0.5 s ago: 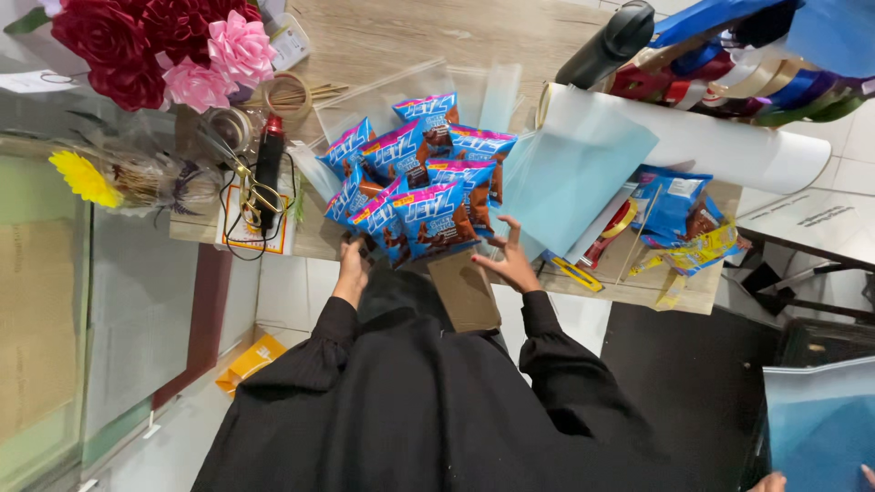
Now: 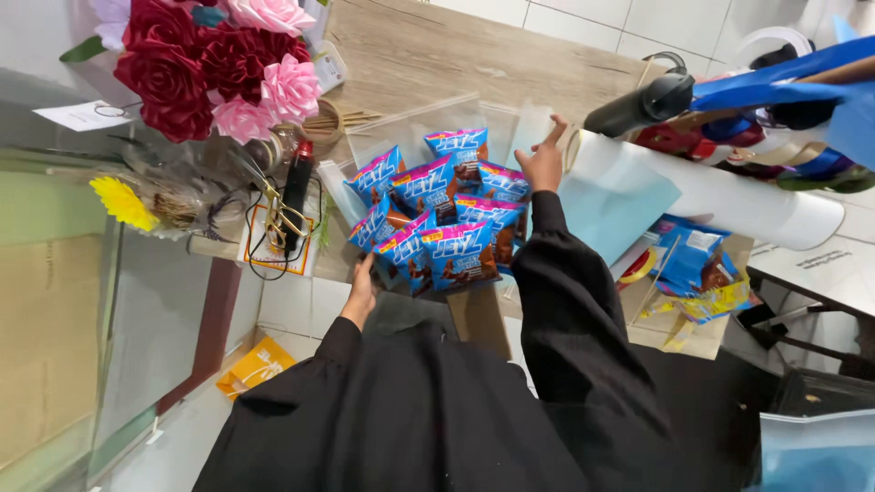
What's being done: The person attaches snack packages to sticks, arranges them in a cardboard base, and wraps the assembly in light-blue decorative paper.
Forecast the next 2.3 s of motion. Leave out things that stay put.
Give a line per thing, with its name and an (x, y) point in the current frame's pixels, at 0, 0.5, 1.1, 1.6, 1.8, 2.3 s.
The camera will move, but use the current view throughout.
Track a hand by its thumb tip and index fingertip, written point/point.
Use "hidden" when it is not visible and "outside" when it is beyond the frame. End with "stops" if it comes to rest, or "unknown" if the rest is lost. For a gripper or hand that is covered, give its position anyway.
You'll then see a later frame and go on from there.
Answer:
bouquet of blue snack packets on a cardboard base: (446, 225) (445, 220) (446, 224) (447, 243) (455, 240) (470, 237)
left hand: (373, 248)/(369, 249) (377, 243)/(369, 244) (375, 239)/(383, 249) (360, 251)/(383, 237) (379, 256)/(376, 243) (397, 274)/(373, 260)
right hand: (515, 155)/(558, 109) (536, 162)/(590, 145) (475, 314)/(526, 284) (463, 336)/(501, 295) (475, 332)/(536, 289) (492, 328)/(545, 289)

